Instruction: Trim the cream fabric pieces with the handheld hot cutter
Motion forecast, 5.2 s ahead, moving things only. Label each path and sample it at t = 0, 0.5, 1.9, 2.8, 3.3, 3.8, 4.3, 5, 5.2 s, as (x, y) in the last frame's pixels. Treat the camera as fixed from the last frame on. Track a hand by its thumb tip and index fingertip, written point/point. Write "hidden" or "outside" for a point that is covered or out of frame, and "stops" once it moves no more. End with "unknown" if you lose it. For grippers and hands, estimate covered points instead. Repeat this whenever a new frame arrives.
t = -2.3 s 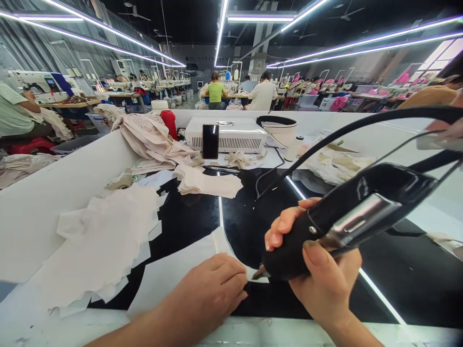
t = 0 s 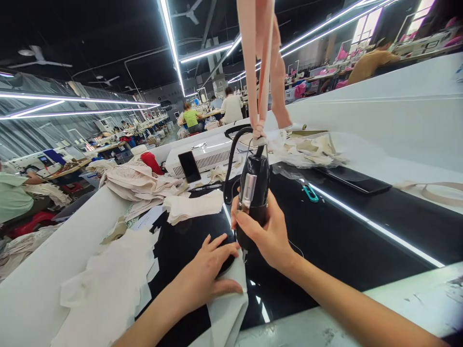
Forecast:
black handheld hot cutter: (253, 198) (245, 198) (250, 201) (255, 204) (252, 209) (255, 211) (252, 218) (267, 207) (266, 215)
cream fabric piece: (228, 304) (227, 307) (223, 309) (224, 310) (223, 311) (221, 314) (225, 307) (229, 298) (226, 299)
left hand: (242, 295)/(238, 265) (240, 296)/(243, 254) (236, 299)/(232, 273) (239, 302)/(239, 272) (243, 295)/(246, 271) (242, 297)/(249, 268) unknown
right hand: (231, 209)/(244, 203) (224, 214)/(238, 210) (229, 213)/(240, 209) (230, 220)/(241, 212) (227, 222)/(240, 213) (227, 227)/(237, 217) (226, 233)/(237, 224) (238, 221)/(247, 211) (241, 227)/(247, 211)

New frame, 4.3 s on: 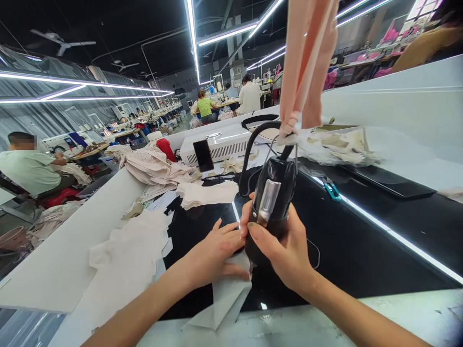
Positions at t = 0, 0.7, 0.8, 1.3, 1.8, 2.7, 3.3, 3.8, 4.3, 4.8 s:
black handheld hot cutter: (271, 207) (290, 197) (289, 205) (319, 226) (318, 232) (262, 186) (267, 189) (279, 191) (273, 199) (281, 203)
cream fabric piece: (231, 288) (236, 281) (234, 281) (240, 288) (239, 291) (238, 292) (237, 293) (235, 290) (239, 295) (240, 295)
right hand: (243, 219)/(254, 213) (257, 209)/(266, 201) (261, 215)/(266, 200) (289, 244)/(284, 216) (294, 237)/(291, 210) (237, 196)/(246, 184) (240, 201)/(250, 188) (250, 203)/(260, 190) (245, 211)/(254, 195) (248, 215)/(258, 201)

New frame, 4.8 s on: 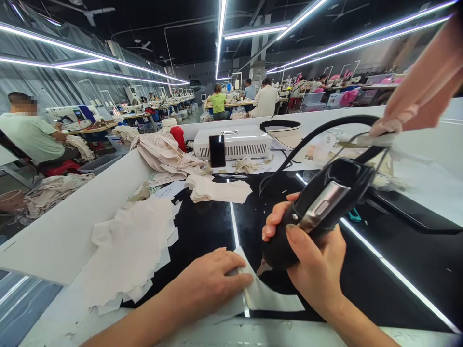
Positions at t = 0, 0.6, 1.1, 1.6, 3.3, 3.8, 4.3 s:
black handheld hot cutter: (318, 212) (392, 231) (388, 236) (355, 230) (347, 172) stops
cream fabric piece: (242, 297) (233, 284) (216, 276) (221, 277) (226, 273) (221, 188) (219, 193)
left hand: (241, 278)/(251, 281) (254, 286)/(264, 285) (253, 296)/(262, 293) (257, 302)/(269, 300) (245, 239)/(242, 242) (212, 167)/(207, 165) (202, 184)/(198, 180)
right hand: (277, 218)/(287, 205) (339, 243)/(334, 217) (334, 252)/(330, 234) (300, 237)/(309, 231) unknown

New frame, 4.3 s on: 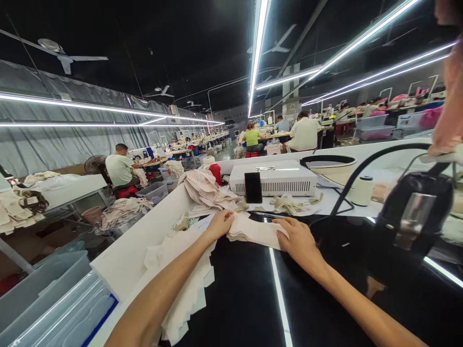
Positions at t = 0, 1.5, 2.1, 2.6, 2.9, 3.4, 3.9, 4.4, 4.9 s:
black handheld hot cutter: (409, 224) (409, 224) (409, 224) (409, 224) (409, 224) (409, 224) (409, 224) (450, 261) (438, 315)
cream fabric piece: hidden (252, 309) (265, 289) (272, 300) (269, 302) (269, 302) (267, 301) (270, 307) (265, 306)
left hand: (238, 219)/(234, 214) (262, 284)/(245, 288) (259, 287)/(255, 298) outside outside (256, 328)/(256, 311) (258, 326)/(280, 339) outside outside
right hand: (276, 228)/(272, 222) (242, 321)/(248, 320) (264, 298)/(262, 308) (301, 272)/(286, 270) (295, 286)/(278, 278) (302, 298)/(283, 295) (413, 313)/outside (371, 260)/(404, 247) (381, 334)/(385, 279)

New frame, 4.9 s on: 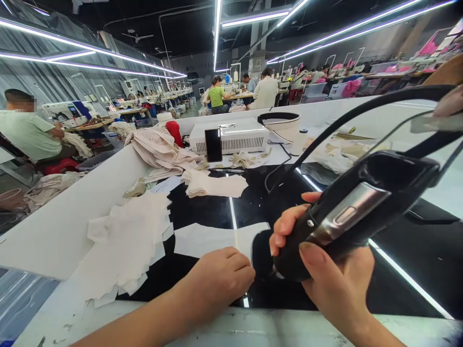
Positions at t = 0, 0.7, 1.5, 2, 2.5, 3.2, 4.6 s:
black handheld hot cutter: (351, 214) (328, 216) (314, 220) (313, 222) (316, 221) (311, 222) (368, 199)
cream fabric piece: (221, 243) (221, 242) (221, 243) (221, 243) (220, 243) (220, 243) (211, 258)
left hand: (249, 273)/(245, 285) (257, 277)/(256, 284) (253, 282)/(251, 274) (252, 282)/(249, 275) (254, 283)/(254, 276) (251, 282)/(254, 271) (267, 277)/(268, 269)
right hand: (298, 240)/(306, 201) (287, 242)/(295, 204) (285, 238)/(295, 205) (289, 233)/(299, 200) (284, 235)/(296, 202) (279, 234)/(289, 205) (295, 212)/(313, 205)

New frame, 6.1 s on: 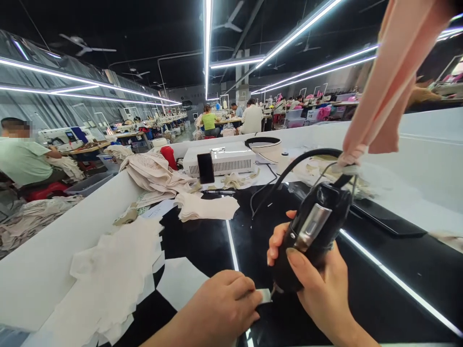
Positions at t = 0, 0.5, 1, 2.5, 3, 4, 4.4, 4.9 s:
black handheld hot cutter: (313, 234) (325, 238) (324, 227) (322, 228) (318, 234) (327, 242) (323, 247) (331, 265)
left hand: (263, 314)/(260, 302) (253, 307)/(253, 301) (251, 305)/(254, 301) (252, 311)/(257, 306) (262, 318)/(266, 316) (253, 320)/(262, 318) (240, 317)/(255, 313) (241, 313)/(248, 316)
right hand: (282, 240)/(289, 221) (293, 245)/(296, 222) (291, 236)/(296, 213) (290, 240)/(294, 219) (281, 243)/(289, 237) (289, 255)/(295, 226) (284, 259)/(290, 249) (289, 273)/(300, 243)

